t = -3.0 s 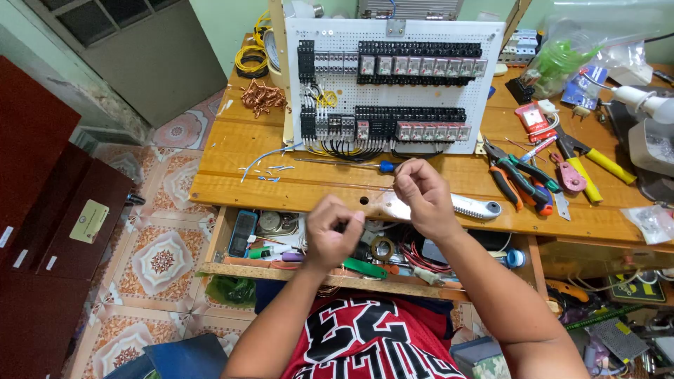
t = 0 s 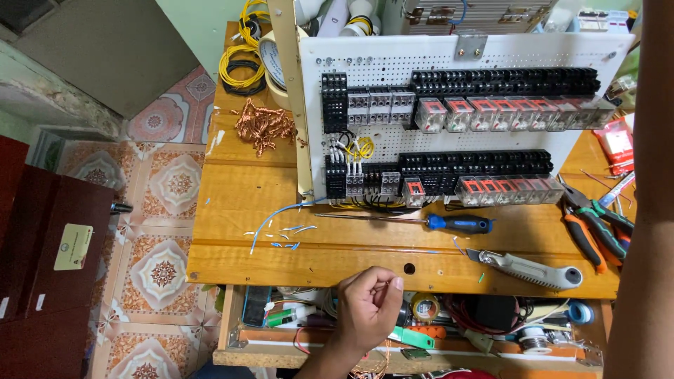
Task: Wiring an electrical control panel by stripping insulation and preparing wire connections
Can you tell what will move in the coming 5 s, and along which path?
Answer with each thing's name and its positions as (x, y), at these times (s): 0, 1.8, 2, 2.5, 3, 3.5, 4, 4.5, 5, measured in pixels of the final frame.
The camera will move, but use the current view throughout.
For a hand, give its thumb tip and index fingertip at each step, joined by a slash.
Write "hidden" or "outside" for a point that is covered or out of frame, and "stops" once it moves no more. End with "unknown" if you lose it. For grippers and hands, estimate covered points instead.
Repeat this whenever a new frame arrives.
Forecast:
thin copper wire, partly blue-insulated: (377, 342) (378, 345) (378, 351) (398, 279) (436, 320) (435, 296) (402, 283) (412, 292) (418, 287)
left hand: (399, 280)/(395, 295) (397, 281)/(395, 294) (397, 283)/(394, 296) (394, 287)/(399, 294) (435, 323)/(443, 314) (441, 307)/(452, 300) (437, 294)/(447, 285) (439, 295)/(451, 292) (431, 281)/(441, 274)

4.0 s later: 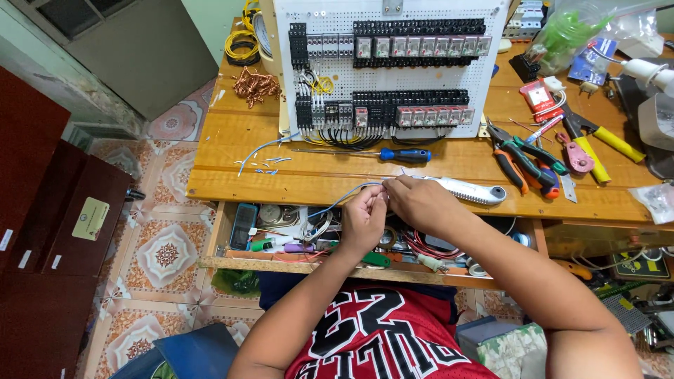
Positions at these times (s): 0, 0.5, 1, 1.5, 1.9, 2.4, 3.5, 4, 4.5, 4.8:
thin copper wire, partly blue-insulated: (356, 189) (361, 192) (365, 187) (361, 181) (367, 186) (364, 162) (323, 192) (332, 179) (383, 181) (405, 165)
left hand: (383, 197)/(392, 190) (382, 192)/(391, 189) (377, 184)/(385, 179) (380, 190)/(388, 181) (386, 190)/(395, 185) (384, 188)/(393, 180) (323, 213)/(326, 208) (320, 207)/(324, 201) (376, 191)/(374, 191) (378, 188)/(381, 185)
right hand: (390, 196)/(390, 188) (387, 188)/(385, 191) (386, 179)/(379, 172) (387, 187)/(384, 180) (396, 177)/(388, 186) (395, 181)/(391, 174) (321, 185)/(332, 182) (324, 185)/(305, 189) (378, 183)/(372, 186) (383, 183)/(384, 193)

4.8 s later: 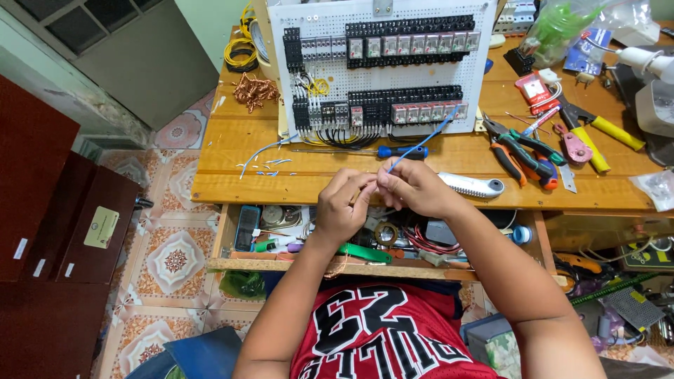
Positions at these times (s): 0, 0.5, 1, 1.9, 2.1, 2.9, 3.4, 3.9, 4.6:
thin copper wire, partly blue-insulated: (400, 159) (405, 163) (391, 148) (354, 143) (354, 150) (373, 160) (374, 159) (382, 178) (388, 195)
green and black pliers: (523, 147) (523, 147) (523, 147) (507, 139) (527, 134) (407, 181) (410, 180) (411, 198) (408, 218)
left hand: (374, 183)/(377, 179) (367, 171)/(373, 176) (374, 175)/(381, 177) (347, 172)/(356, 172) (347, 177)/(357, 177) (367, 186)/(380, 180) (371, 187)/(383, 181) (378, 185)/(390, 182) (379, 201)/(389, 203)
right hand: (379, 178)/(381, 188) (382, 189)/(390, 195) (378, 178)/(378, 160) (510, 150)/(530, 147) (528, 146)/(538, 145) (401, 193)/(417, 188) (412, 189)/(423, 188) (407, 207)/(421, 221) (407, 223)/(414, 243)

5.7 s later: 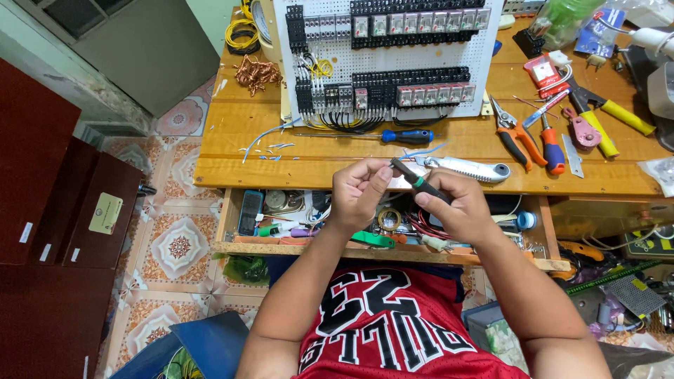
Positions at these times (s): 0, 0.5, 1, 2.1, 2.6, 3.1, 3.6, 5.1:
thin copper wire, partly blue-insulated: (396, 161) (391, 153) (365, 150) (372, 134) (370, 140) (369, 140) (385, 154) (408, 134)
green and black pliers: (419, 183) (402, 180) (380, 175) (394, 165) (414, 150) (405, 149) (416, 153) (439, 140)
left hand: (392, 167)/(402, 167) (386, 168)/(395, 165) (368, 171)/(376, 167) (365, 157)/(372, 159) (370, 140)/(376, 141) (373, 141)/(379, 140) (387, 139)/(395, 149) (379, 139)/(378, 123)
right hand: (415, 194)/(431, 207) (407, 182)/(412, 209) (386, 175)/(394, 202) (389, 179)/(408, 176) (409, 164)/(425, 173) (409, 162)/(427, 161) (415, 167)/(429, 168) (438, 152)/(425, 171)

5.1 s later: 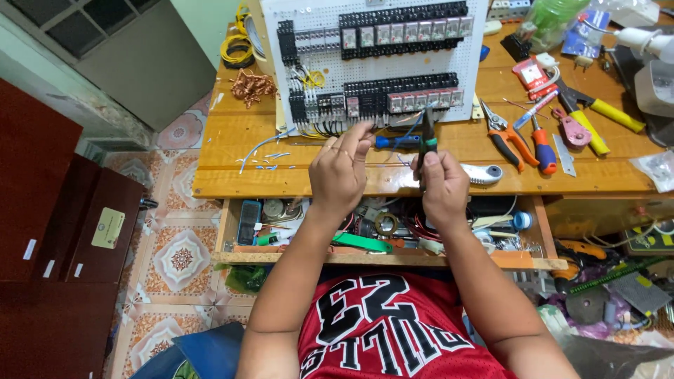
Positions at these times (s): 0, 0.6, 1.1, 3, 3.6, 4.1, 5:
thin copper wire, partly blue-insulated: (398, 137) (412, 138) (401, 153) (344, 201) (294, 198) (291, 176) (374, 97)
green and black pliers: (429, 142) (425, 132) (417, 110) (600, 23) (247, 84) (276, 77) (541, 118)
long strip of blue wire insulation: hidden hidden hidden hidden (246, 103) (229, 143) (229, 143)
left hand: (369, 143)/(368, 128) (412, 170)/(403, 185) (400, 190)/(392, 204) (339, 218)/(334, 231) (288, 210)/(290, 227) (286, 206)/(295, 201) (355, 150)/(364, 147)
right hand: (428, 153)/(417, 172) (429, 140)/(422, 165) (422, 111)/(414, 138) outside/(627, 20) (248, 93)/(281, 90) (280, 96)/(299, 77) (539, 127)/(561, 138)

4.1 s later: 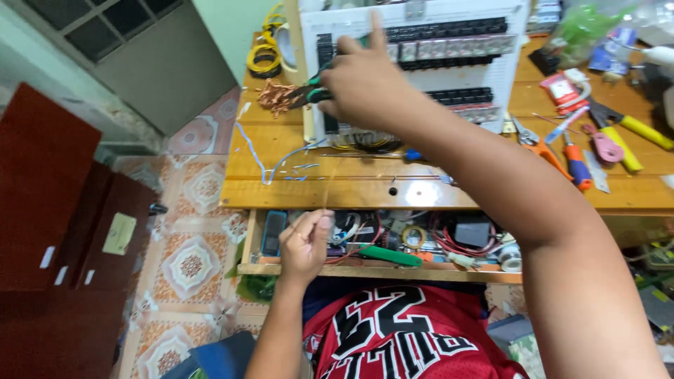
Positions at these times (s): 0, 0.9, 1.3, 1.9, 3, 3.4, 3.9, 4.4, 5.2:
thin copper wire, partly blue-insulated: (327, 189) (419, 113) (416, 134) (426, 188) (499, 205) (494, 211) (447, 219) (371, 200) (368, 223)
green and black pliers: (314, 91) (572, 134) (569, 137) (580, 141) stops
left hand: (323, 221)/(330, 215) (398, 166)/(406, 162) (395, 180)/(401, 174) (400, 197)/(410, 194) (373, 187)/(380, 199) (392, 196)/(401, 195) (456, 224)/(454, 214) (386, 226)/(381, 231) (349, 231)/(361, 240)
right hand: (317, 109)/(335, 90) (570, 143)/(592, 153) (567, 149)/(589, 156) (452, 190)/(447, 192) (626, 225)/(612, 219) (615, 233)/(600, 212) (457, 227)/(449, 214) (392, 226)/(392, 225) (390, 201)/(394, 224)

